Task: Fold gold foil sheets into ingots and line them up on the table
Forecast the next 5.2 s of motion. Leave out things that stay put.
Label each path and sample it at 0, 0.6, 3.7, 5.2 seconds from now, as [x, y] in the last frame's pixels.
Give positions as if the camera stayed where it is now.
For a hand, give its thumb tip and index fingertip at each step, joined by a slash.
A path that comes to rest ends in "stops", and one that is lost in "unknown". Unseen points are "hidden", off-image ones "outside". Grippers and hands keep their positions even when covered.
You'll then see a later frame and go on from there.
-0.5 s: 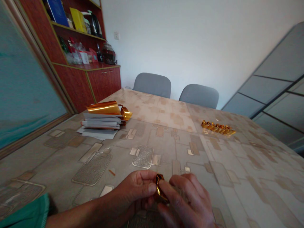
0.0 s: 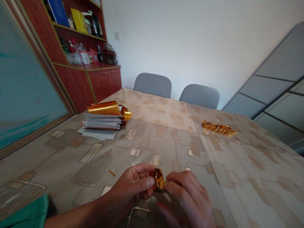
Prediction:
gold foil ingot: [159, 179] [161, 180] [200, 122] [203, 123]
left hand: [158, 180]/[159, 175] [158, 179]/[159, 173] [160, 178]/[159, 188] unknown
right hand: [162, 198]/[162, 188] [162, 190]/[164, 187] [200, 125]/[202, 122] [180, 164]/[178, 175]

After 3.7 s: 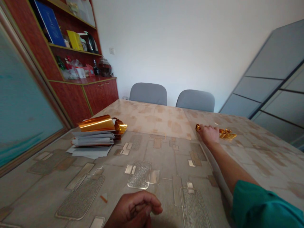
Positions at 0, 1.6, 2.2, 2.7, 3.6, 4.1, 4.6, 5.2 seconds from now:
gold foil sheet: [96, 123] hidden [160, 180] [168, 207] [169, 211] [167, 205] [170, 210] [168, 205]
right hand: [199, 131]/[201, 127] [179, 181]/[179, 194] [175, 195]/[193, 157] [188, 214]/[181, 216] [188, 222]/[191, 227] [178, 210]/[183, 215] [181, 201]/[186, 214] [176, 194]/[184, 203]

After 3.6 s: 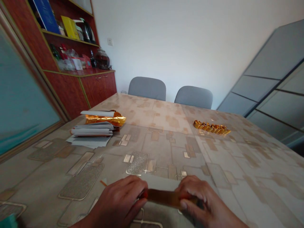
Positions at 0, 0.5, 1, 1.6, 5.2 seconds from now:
left hand: [144, 196]/[148, 193] [141, 194]/[156, 186] [153, 219]/[169, 212] [152, 220]/[168, 203] outside/[154, 206]
right hand: [180, 202]/[182, 207] [172, 194]/[175, 198] [174, 187]/[178, 197] [171, 180]/[177, 189] [180, 203]/[178, 210]

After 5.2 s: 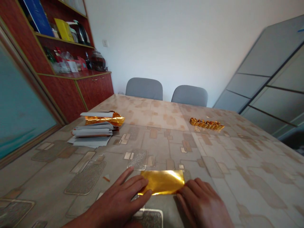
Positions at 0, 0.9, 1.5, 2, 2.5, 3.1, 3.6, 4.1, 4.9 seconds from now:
gold foil sheet: [161, 182] [158, 178] [156, 178] [157, 176] [160, 176] [161, 174] [160, 174] [161, 173] [163, 172]
left hand: [134, 223]/[154, 197] [151, 212]/[157, 193] [144, 194]/[143, 202] [145, 186]/[146, 194] [146, 182]/[145, 187] [145, 178]/[145, 176] [145, 175]/[144, 175] [145, 174]/[143, 174] [150, 179]/[154, 181]
right hand: [178, 192]/[176, 198] [157, 194]/[156, 190] [158, 196]/[158, 193] [156, 191]/[157, 192] [158, 191]/[157, 193] [158, 181]/[157, 189] [160, 180]/[161, 189] [160, 178]/[161, 188] [159, 177]/[158, 183]

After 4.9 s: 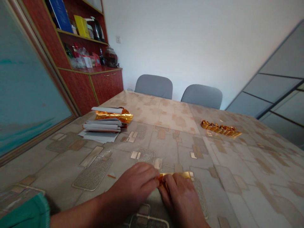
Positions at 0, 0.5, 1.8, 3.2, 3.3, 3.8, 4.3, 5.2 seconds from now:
gold foil sheet: [171, 177] [169, 178] [170, 178] [169, 183] [174, 187] [163, 196] [163, 208] [162, 194]
left hand: [157, 184]/[161, 186] [154, 207]/[166, 194] [141, 214]/[166, 191] [150, 222]/[168, 193] [149, 213]/[165, 189] [162, 208]/[163, 192] [159, 210]/[166, 207] [153, 207]/[155, 214]
right hand: [165, 181]/[164, 188] [168, 188]/[164, 190] [165, 190]/[159, 178] [177, 189]/[171, 189] [187, 180]/[181, 180] [173, 210]/[165, 196] [166, 186]/[159, 186] [170, 185]/[166, 188]

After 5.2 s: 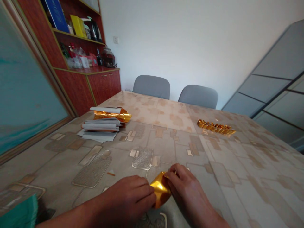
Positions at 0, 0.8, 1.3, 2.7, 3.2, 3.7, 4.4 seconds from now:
gold foil sheet: [160, 189] [157, 182] [155, 183] [155, 181] [154, 182] stops
left hand: [151, 201]/[153, 208] [142, 192]/[146, 197] [144, 190]/[142, 191] [145, 220]/[161, 205] [145, 221]/[162, 204] [149, 219]/[161, 204] outside/[162, 199]
right hand: [168, 181]/[164, 184] [161, 196]/[161, 195] [159, 194]/[158, 194] [160, 193]/[157, 195] [159, 188]/[158, 194] [160, 188]/[159, 194] [162, 189]/[160, 193]

